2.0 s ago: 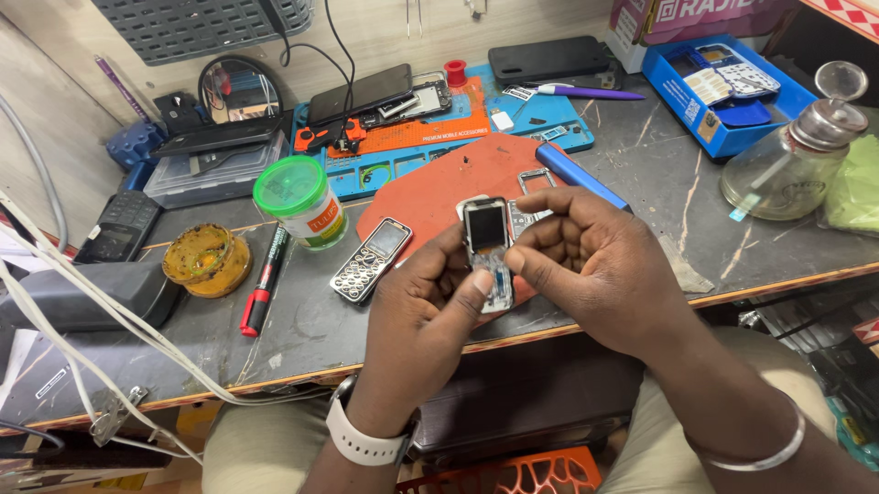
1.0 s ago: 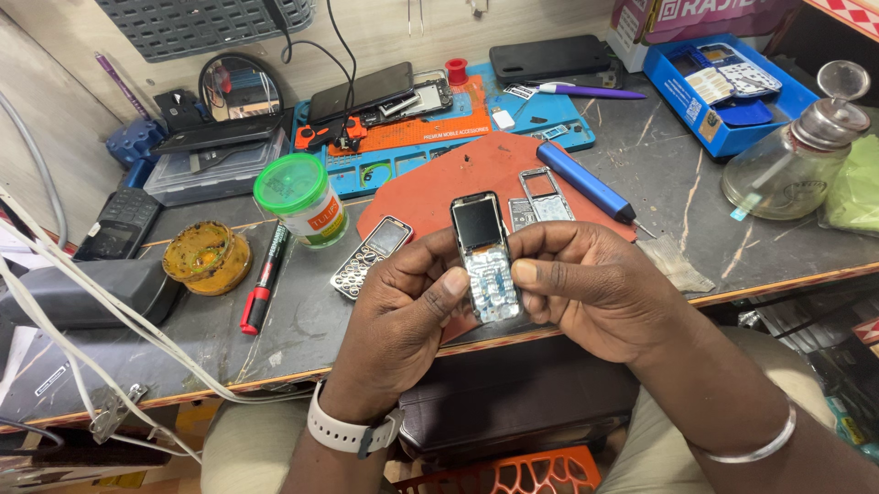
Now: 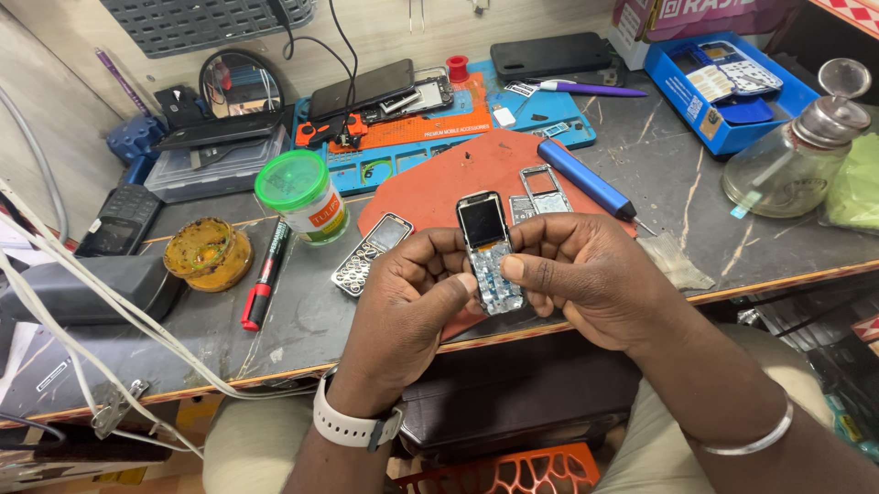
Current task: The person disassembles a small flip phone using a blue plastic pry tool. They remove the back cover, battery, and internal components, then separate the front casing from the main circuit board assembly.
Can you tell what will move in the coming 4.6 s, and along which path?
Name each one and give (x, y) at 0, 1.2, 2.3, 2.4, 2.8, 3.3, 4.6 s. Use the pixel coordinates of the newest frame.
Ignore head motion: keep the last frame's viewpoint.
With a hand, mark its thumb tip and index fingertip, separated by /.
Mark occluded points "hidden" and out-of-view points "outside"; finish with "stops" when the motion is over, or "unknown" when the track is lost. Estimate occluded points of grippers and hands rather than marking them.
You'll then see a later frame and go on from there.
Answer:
phone circuit board with small screen: (490, 254) (494, 256) (486, 257) (481, 251) (460, 231) stops
black inner phone frame: (490, 255) (494, 257) (486, 258) (481, 252) (460, 233) stops
blue pen-shaped tool with metal tip: (586, 181) (586, 181) (586, 181) (586, 181) (585, 179) (625, 153) (604, 204)
left hand: (466, 282)/(481, 249) (470, 284)/(481, 245) (468, 287)/(477, 245) (465, 284)/(479, 242) (459, 261)/(456, 226) (464, 254)/(453, 227) (464, 254)/(453, 229)
right hand: (516, 268)/(500, 255) (532, 264)/(508, 251) (527, 263)/(505, 253) (521, 259)/(502, 245) (582, 202)/(600, 148) (609, 179)/(609, 155) (597, 230)/(629, 172)

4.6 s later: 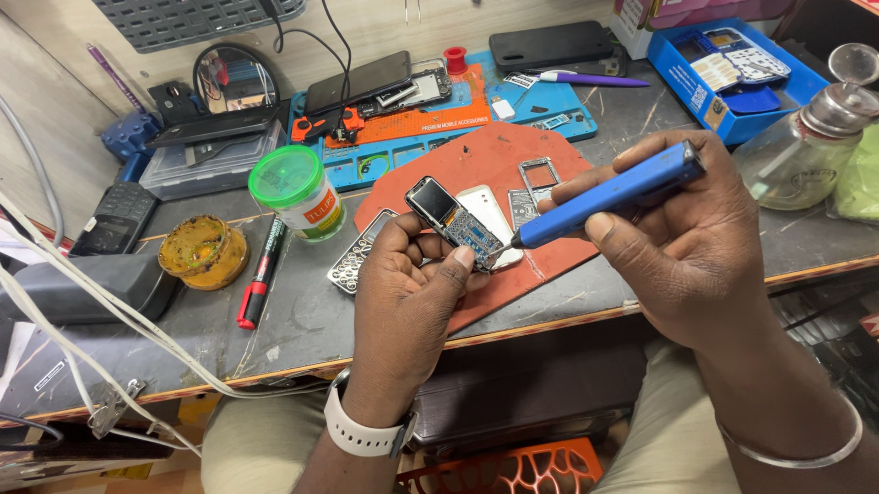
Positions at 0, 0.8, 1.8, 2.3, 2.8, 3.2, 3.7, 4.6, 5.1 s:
phone circuit board with small screen: (455, 224) (452, 220) (446, 216) (445, 217) (448, 221) (445, 219) (459, 216) (492, 240) (489, 230)
black inner phone frame: (455, 225) (452, 221) (446, 218) (445, 218) (448, 223) (445, 221) (459, 217) (492, 242) (504, 231)
blue pen-shaped tool with metal tip: (607, 196) (606, 201) (598, 216) (598, 219) (611, 191) (610, 198) (631, 150) (617, 179) (617, 179)
left hand: (464, 249)/(453, 223) (462, 248)/(451, 219) (461, 246)/(452, 229) (462, 248)/(451, 229) (450, 243)/(457, 220) (448, 237)/(456, 217) (461, 239)/(465, 230) (468, 268)/(492, 232) (494, 268)/(495, 221)
right hand: (600, 223)/(632, 162) (596, 226)/(630, 167) (581, 238)/(625, 182) (582, 238)/(626, 181) (588, 215)/(633, 164) (592, 220)/(640, 159) (613, 166)/(634, 129) (536, 237)/(495, 211) (517, 251)/(505, 218)

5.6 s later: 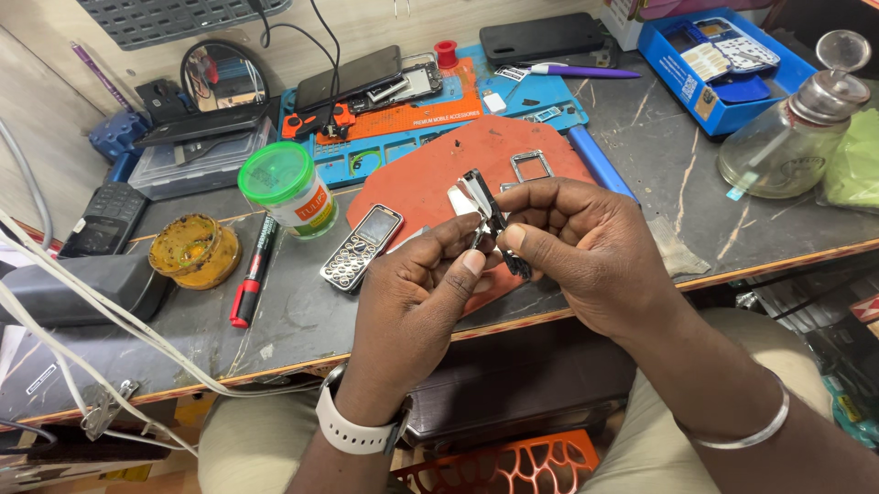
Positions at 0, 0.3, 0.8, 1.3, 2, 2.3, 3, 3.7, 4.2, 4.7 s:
phone circuit board with small screen: (479, 226) (478, 230) (474, 243) (473, 248) (467, 249) (461, 248) (461, 249) (469, 244) (470, 245) (458, 255)
black inner phone frame: (499, 224) (499, 223) (488, 243) (489, 245) (486, 253) (488, 254) (491, 254) (492, 240) (495, 224) (493, 230)
left hand: (473, 256)/(487, 222) (474, 255)/(486, 223) (483, 256)/(483, 248) (477, 257)/(486, 268) (480, 260)/(480, 269) (476, 255)/(482, 266) (468, 253)/(484, 262) (482, 271)/(458, 206) (469, 257)/(458, 221) (479, 258)/(447, 238)
right hand: (515, 236)/(500, 206) (519, 233)/(504, 204) (506, 258)/(485, 236) (510, 263)/(482, 246) (501, 273)/(476, 250) (509, 270)/(484, 246) (513, 266)/(488, 244) (512, 255)/(495, 230) (508, 260)/(493, 208) (502, 254)/(496, 215)

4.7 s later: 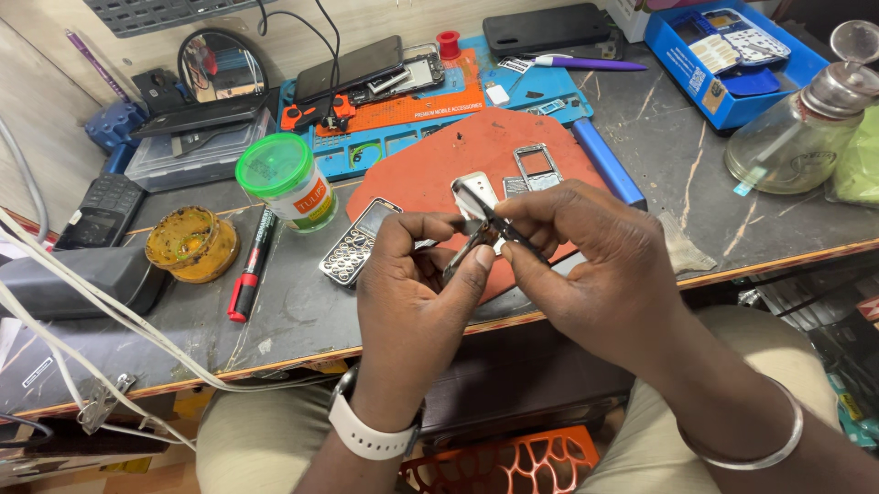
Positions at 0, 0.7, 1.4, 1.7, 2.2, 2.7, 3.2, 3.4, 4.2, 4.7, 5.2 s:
phone circuit board with small screen: (463, 250) (466, 258) (451, 271) (455, 270) (457, 269) (444, 265) (456, 243) (470, 232) (483, 231) stops
black inner phone frame: (500, 225) (496, 244) (489, 243) (499, 237) (516, 228) (650, 124) (528, 208) (508, 210) stops
left hand: (484, 254)/(452, 233) (473, 259)/(465, 265) (474, 250)/(465, 248) (476, 259)/(466, 262) (479, 265)/(467, 269) (464, 257)/(454, 269) (442, 235)/(446, 235) (455, 239)/(460, 218) (474, 256)/(469, 215) (474, 262)/(467, 199) (476, 264)/(467, 198)
right hand: (509, 250)/(503, 210) (508, 251)/(508, 221) (497, 257)/(503, 241) (514, 241)/(520, 227) (530, 224)/(537, 210) (655, 104)/(674, 111) (534, 197)/(548, 162) (503, 239)/(505, 206) (510, 241)/(508, 169) (509, 239)/(498, 184) (512, 235)/(497, 185)

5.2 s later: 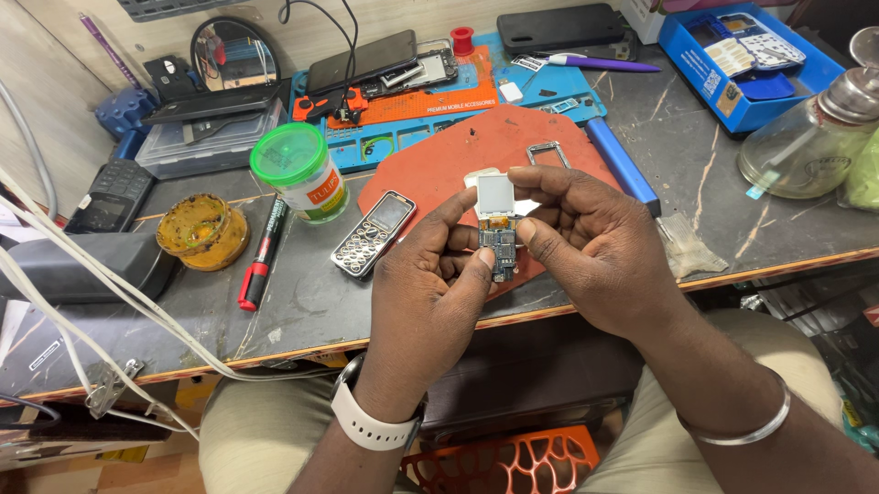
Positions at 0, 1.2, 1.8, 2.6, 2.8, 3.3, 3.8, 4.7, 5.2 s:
phone circuit board with small screen: (497, 228) (468, 206) (472, 215) (492, 226) (494, 229) (498, 229) (509, 234) (485, 215) (488, 214)
left hand: (490, 258)/(482, 192) (465, 246)/(444, 176) (465, 247)/(435, 178) (475, 260)/(474, 189) (480, 261)/(479, 193) (480, 264)/(483, 195) (484, 272)/(498, 207) (483, 257)/(470, 186) (487, 259)/(485, 196)
right hand: (527, 230)/(513, 179) (511, 254)/(506, 178) (516, 255)/(504, 188) (525, 239)/(525, 154) (524, 233)/(526, 154) (527, 224)/(530, 156) (535, 210)/(526, 180) (512, 253)/(506, 181) (516, 236)/(512, 179)

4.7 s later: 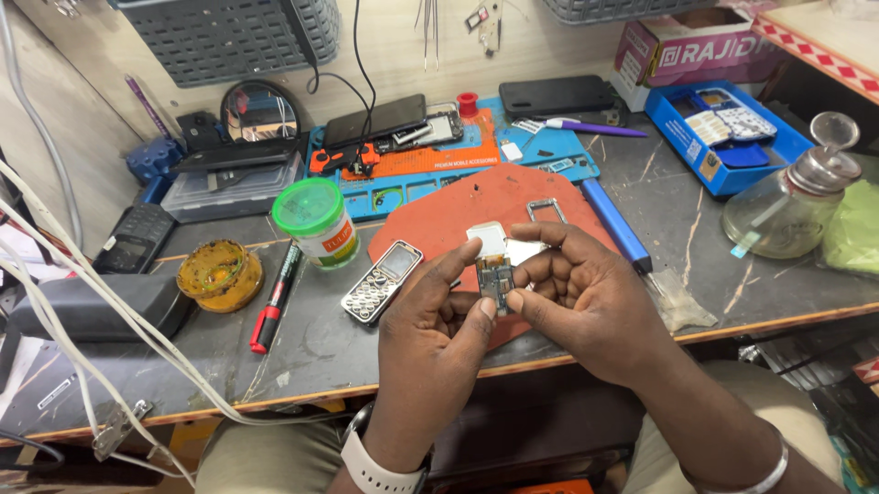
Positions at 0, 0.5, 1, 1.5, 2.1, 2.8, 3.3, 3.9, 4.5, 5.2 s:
phone circuit board with small screen: (493, 269) (495, 269) (482, 264) (479, 262) (476, 257) (479, 257) (480, 257) (485, 257) (502, 266) (524, 280)
left hand: (490, 308)/(480, 243) (495, 310)/(493, 253) (486, 304)/(477, 246) (482, 303)/(474, 245) (478, 305)/(467, 239) (477, 309)/(467, 239) (477, 311)/(468, 240) (481, 312)/(473, 241) (492, 319)/(495, 248) (510, 327)/(481, 238)
right hand: (517, 305)/(512, 238) (521, 289)/(517, 237) (524, 287)/(522, 235) (522, 290)/(517, 239) (518, 302)/(512, 237) (524, 291)/(519, 239) (524, 291)/(521, 237) (524, 289)/(523, 238) (526, 282)/(519, 239) (528, 277)/(529, 227)

